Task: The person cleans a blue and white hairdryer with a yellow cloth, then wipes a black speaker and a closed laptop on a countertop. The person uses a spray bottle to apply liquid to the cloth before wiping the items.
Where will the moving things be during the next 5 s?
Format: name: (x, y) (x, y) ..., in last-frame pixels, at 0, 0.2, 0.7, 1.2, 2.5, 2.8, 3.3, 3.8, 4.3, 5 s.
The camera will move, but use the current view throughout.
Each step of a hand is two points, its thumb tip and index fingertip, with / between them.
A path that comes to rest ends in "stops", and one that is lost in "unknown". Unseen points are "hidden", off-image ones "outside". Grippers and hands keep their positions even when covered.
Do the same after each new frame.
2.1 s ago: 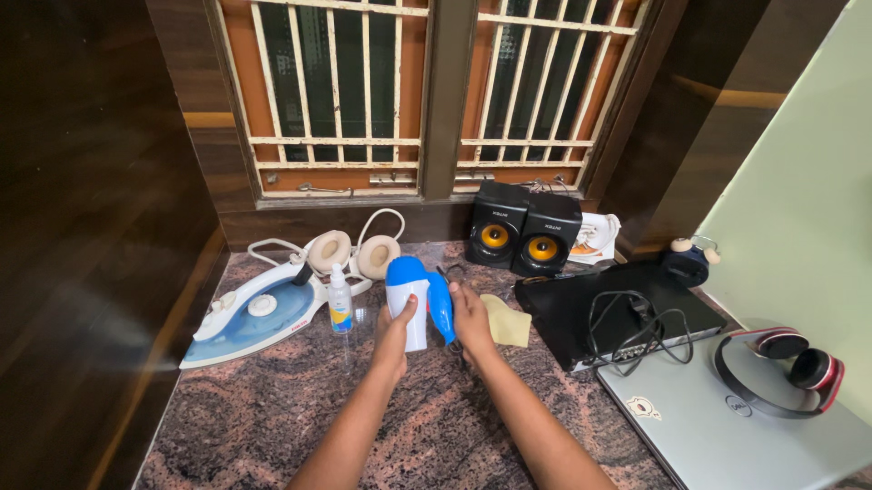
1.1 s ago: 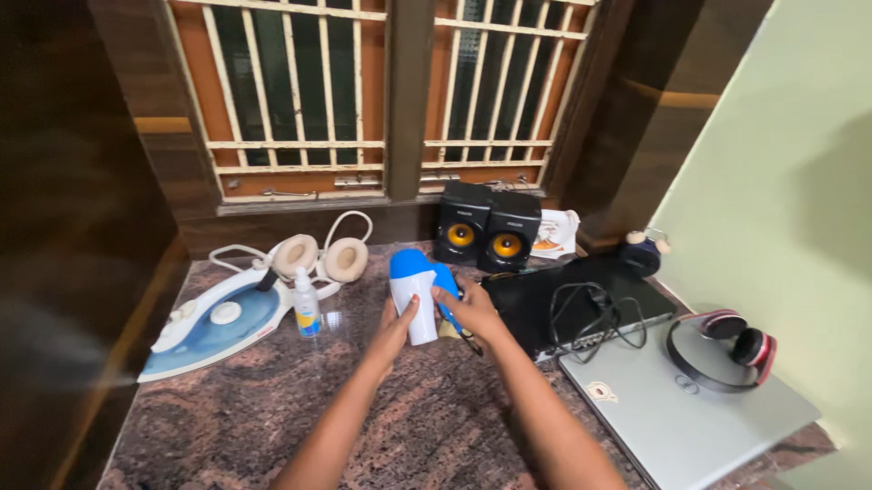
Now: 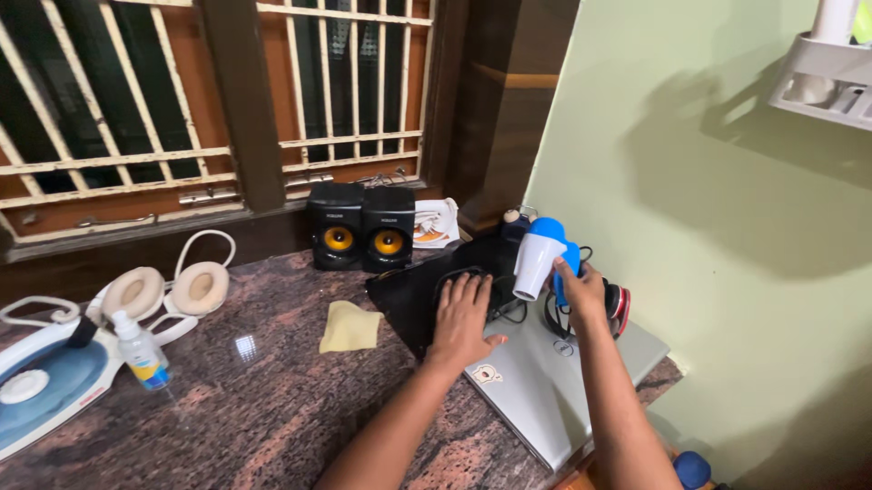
blue and white hairdryer: (545, 253) (559, 257) (552, 260) (510, 257) (485, 252) (484, 254) (487, 252) (486, 253) (489, 253) (490, 260)
coiled black power cable: (474, 299) (468, 300) (463, 288) (439, 279) (434, 282) (440, 282) stops
left hand: (503, 338)/(485, 274) (510, 340)/(512, 284) (466, 296)/(470, 293) (448, 300)/(444, 289) (463, 307)/(445, 274) (465, 319)/(448, 259) (441, 341)/(419, 261) (457, 330)/(434, 267) (457, 332)/(432, 265) (393, 336)/(361, 272)
right hand: (558, 260)/(560, 266) (574, 263)/(574, 271) (565, 264)/(569, 271) (519, 259)/(523, 266) (479, 275)/(501, 241) (489, 278)/(497, 239) (492, 281)/(501, 243) (501, 284)/(500, 244) (471, 282)/(469, 248) (406, 294)/(404, 260)

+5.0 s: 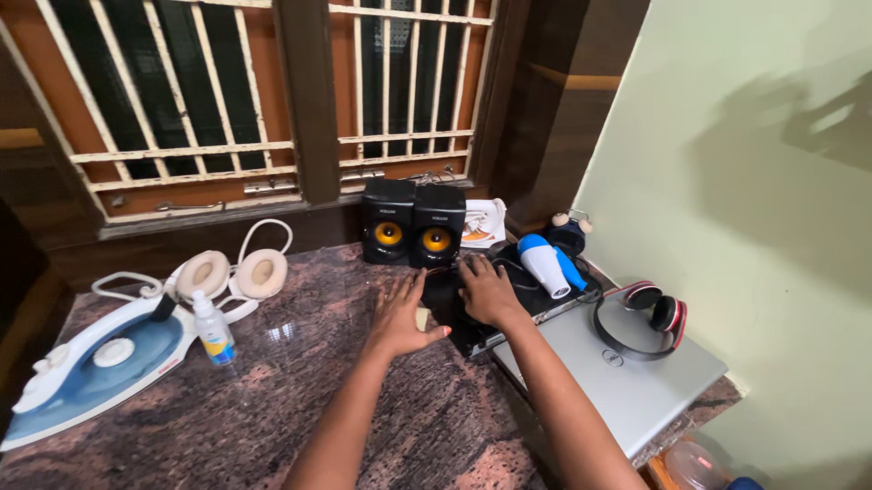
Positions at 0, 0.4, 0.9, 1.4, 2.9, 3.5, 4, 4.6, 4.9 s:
yellow cloth: (422, 318) (422, 318) (386, 320) (381, 310) (403, 330) (403, 330) (403, 330) (403, 330) (384, 344)
black speaker with orange cone: (388, 223) (388, 223) (388, 223) (388, 223) (386, 221) (391, 228) (357, 260) (336, 279) (334, 281)
left hand: (449, 333)/(421, 266) (391, 325)/(371, 280) (371, 334)/(346, 291) (368, 330)/(345, 290) (377, 279)/(351, 238) (390, 265)/(356, 219) (348, 275)/(322, 236) (326, 297)/(277, 260) (337, 317)/(285, 272)
right hand: (462, 292)/(462, 258) (421, 315)/(416, 283) (397, 337)/(382, 305) (389, 314)/(379, 302) (402, 242)/(390, 211) (399, 254)/(404, 212) (378, 263)/(378, 222) (370, 308)/(368, 282) (368, 355)/(374, 322)

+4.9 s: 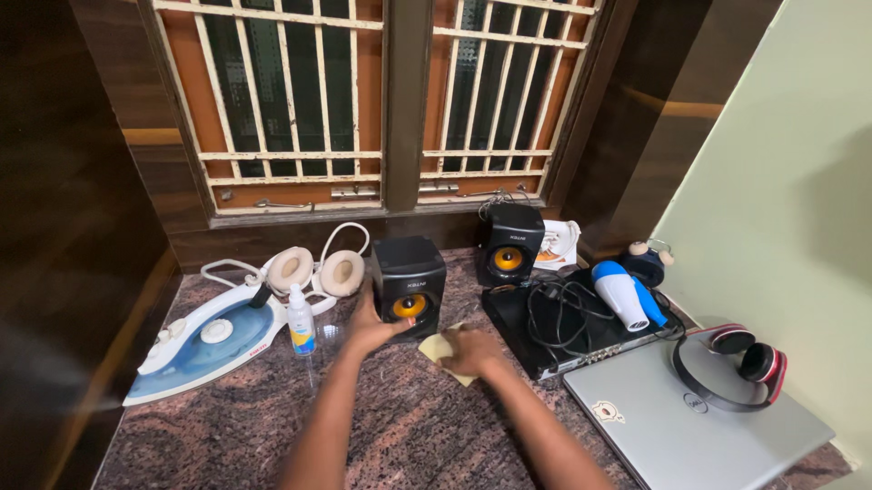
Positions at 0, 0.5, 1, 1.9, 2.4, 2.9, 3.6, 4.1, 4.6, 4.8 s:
yellow cloth: (447, 354) (459, 309) (398, 268) (399, 267) (398, 266) (399, 267) (417, 254) stops
black speaker with orange cone: (409, 287) (405, 295) (394, 305) stops
small spray bottle: (300, 321) (300, 321) (300, 321) (300, 324) (325, 292) (322, 280) (316, 285) (316, 290) (325, 287) (326, 284)
left hand: (412, 322)/(366, 274) (394, 320)/(362, 274) (376, 329)/(347, 289) (328, 318)/(291, 305) (343, 288)/(325, 283) (340, 256)/(341, 282) (360, 243)/(353, 278) (373, 252)/(350, 265) (384, 249)/(359, 272) (386, 252)/(360, 271)
right hand: (438, 363)/(445, 331) (470, 307)/(461, 292) (408, 276)/(404, 263) (410, 275)/(409, 260) (410, 275)/(408, 259) (410, 273)/(407, 260) (425, 262)/(424, 257) stops

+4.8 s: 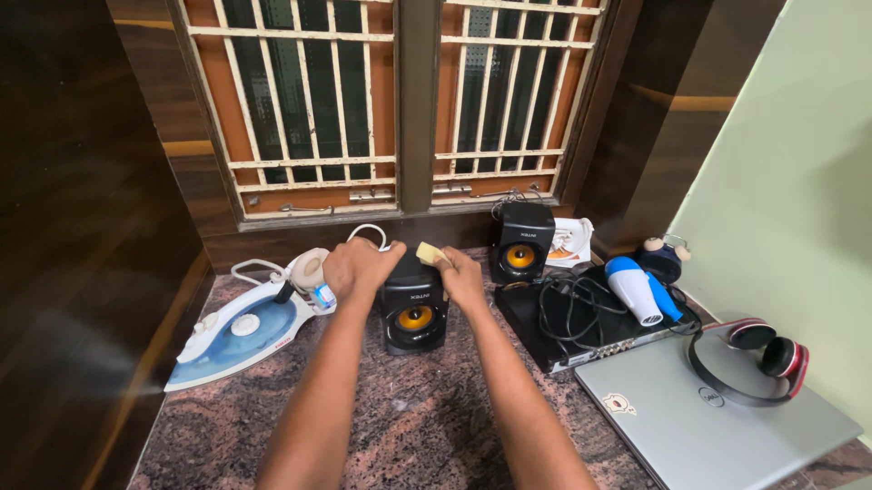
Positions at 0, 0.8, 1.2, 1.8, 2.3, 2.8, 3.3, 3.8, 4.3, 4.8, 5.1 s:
small spray bottle: (346, 278) (347, 275) (348, 272) (354, 274) (359, 274) (356, 275) (342, 279) (331, 304) (319, 312) stops
left hand: (400, 246)/(377, 264) (403, 236)/(385, 262) (400, 242)/(377, 238) (407, 239)/(380, 236) (408, 238)/(381, 240) (406, 239)/(378, 242) (375, 230)/(359, 245) (348, 304)/(339, 289) (347, 287)/(309, 251) (417, 310)/(369, 241) (415, 323)/(371, 249)

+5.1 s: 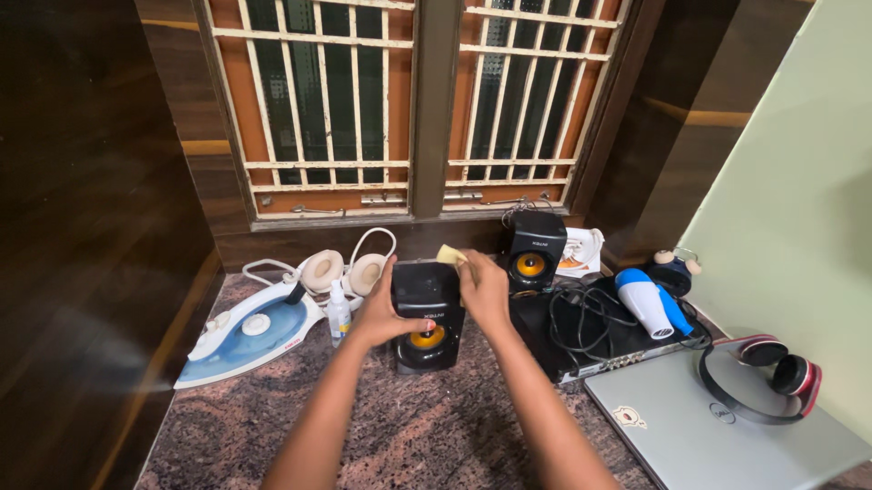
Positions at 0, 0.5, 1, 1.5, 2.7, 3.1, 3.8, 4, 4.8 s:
yellow cloth: (450, 256) (417, 267) (407, 274) (415, 284) (415, 296) (411, 293) (426, 300) (409, 295) (415, 279)
left hand: (430, 329)/(387, 254) (427, 327)/(382, 270) (426, 326)/(387, 270) (426, 330)/(383, 271) (426, 340)/(385, 278) stops
right hand: (463, 262)/(459, 252) (424, 275)/(415, 260) (405, 289)/(393, 273) (434, 293)/(424, 284) (414, 312)/(401, 296) (410, 306)/(399, 291) (424, 321)/(418, 294) (402, 319)/(402, 292) (413, 288)/(412, 266)

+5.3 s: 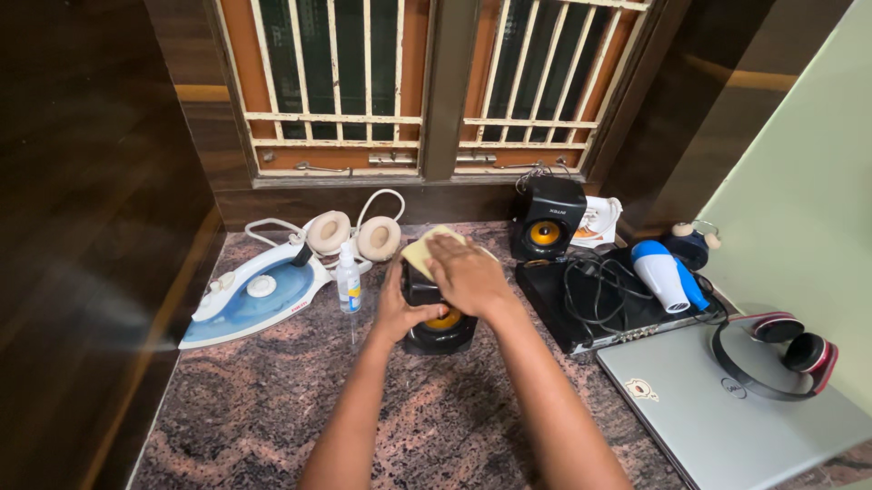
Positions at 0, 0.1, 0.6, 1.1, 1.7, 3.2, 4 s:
yellow cloth: (436, 249) (447, 252) (452, 253) (457, 251) (446, 257) (441, 258) (464, 248)
left hand: (442, 309)/(408, 251) (443, 307)/(403, 246) (443, 308)/(402, 248) (444, 310)/(406, 249) (445, 308)/(407, 248) (429, 289)/(405, 257) (431, 284)/(401, 253)
right hand: (432, 261)/(432, 239) (442, 265)/(451, 246) (442, 265)/(453, 247) (443, 262)/(455, 244) (458, 264)/(452, 254) (429, 287)/(414, 262) (455, 279)/(456, 239)

